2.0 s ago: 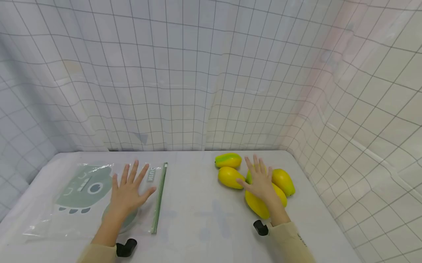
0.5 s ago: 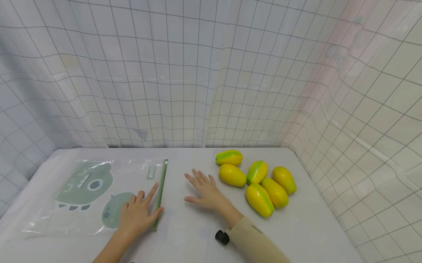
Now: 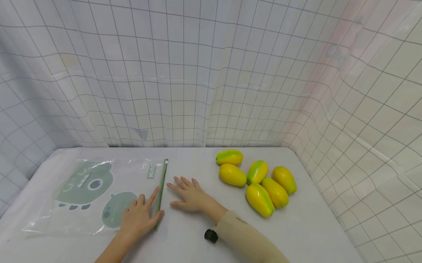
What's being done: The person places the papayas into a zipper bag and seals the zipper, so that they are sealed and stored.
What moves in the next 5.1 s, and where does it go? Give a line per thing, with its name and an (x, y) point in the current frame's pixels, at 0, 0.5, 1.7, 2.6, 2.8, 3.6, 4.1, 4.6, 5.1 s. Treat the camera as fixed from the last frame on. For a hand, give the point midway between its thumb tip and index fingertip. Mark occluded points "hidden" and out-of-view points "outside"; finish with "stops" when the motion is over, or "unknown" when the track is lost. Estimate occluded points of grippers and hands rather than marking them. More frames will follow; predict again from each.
clear zipper bag with green dinosaur print: (100, 195) (100, 195) (101, 195) (100, 194) (100, 194) (102, 193) (105, 188) stops
left hand: (155, 198) (154, 201) (155, 205) (154, 207) (154, 207) (151, 206) (143, 205) stops

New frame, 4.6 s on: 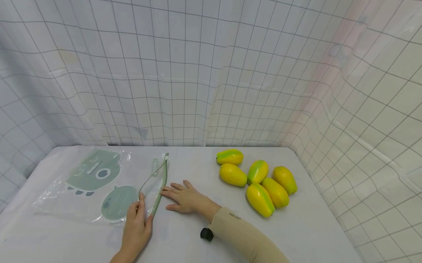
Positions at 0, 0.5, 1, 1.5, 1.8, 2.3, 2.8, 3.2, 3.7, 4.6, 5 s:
clear zipper bag with green dinosaur print: (105, 186) (105, 186) (105, 186) (108, 185) (111, 184) (113, 184) stops

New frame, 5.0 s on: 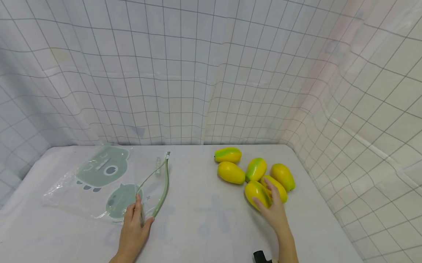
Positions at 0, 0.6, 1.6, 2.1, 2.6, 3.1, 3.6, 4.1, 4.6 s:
yellow papaya with green stripe: (258, 197) (258, 197) (259, 197) (259, 197) (256, 188) (231, 181) (203, 180) (181, 182) (169, 183)
right hand: (251, 189) (260, 201) (258, 203) (258, 203) (256, 196) (231, 188) (205, 186) (184, 187) (171, 186)

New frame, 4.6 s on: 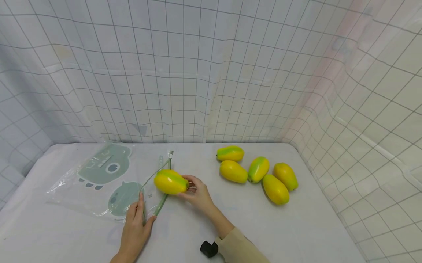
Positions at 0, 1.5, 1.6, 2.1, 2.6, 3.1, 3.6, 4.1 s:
yellow papaya with green stripe: (171, 182) (160, 175) (160, 175) (156, 174) (154, 173) (152, 171) (150, 170) (148, 169)
right hand: (173, 184) (161, 178) (160, 177) (158, 176) (157, 175) stops

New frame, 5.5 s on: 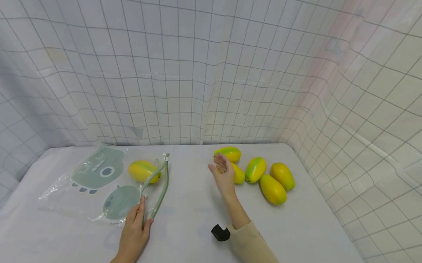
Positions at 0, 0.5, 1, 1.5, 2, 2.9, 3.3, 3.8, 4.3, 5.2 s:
yellow papaya: (273, 190) (273, 190) (273, 190) (273, 190) (273, 190) (273, 189) (273, 189) (273, 189) (274, 183) (242, 177)
right hand: (207, 159) (236, 162) (259, 170) (275, 178) (279, 187) (270, 193) (270, 193) (270, 192) (271, 188) (240, 181)

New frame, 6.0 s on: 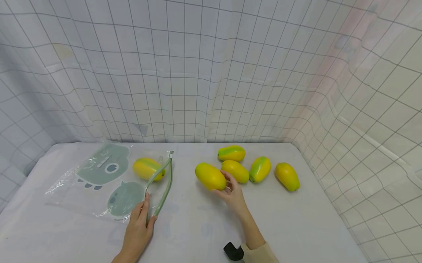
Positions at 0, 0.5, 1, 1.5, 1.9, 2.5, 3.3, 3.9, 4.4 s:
yellow papaya with green stripe: (148, 169) (148, 169) (148, 169) (148, 169) (146, 168) (142, 166) (134, 164) (130, 162) (126, 161)
yellow papaya: (211, 177) (195, 177) (182, 179) (177, 178) (175, 178) (169, 177) (162, 176) (157, 174) (153, 173)
right hand: (210, 180) (195, 179) (182, 180) (176, 178) (174, 178) (168, 176) (163, 176) (159, 175) (158, 175)

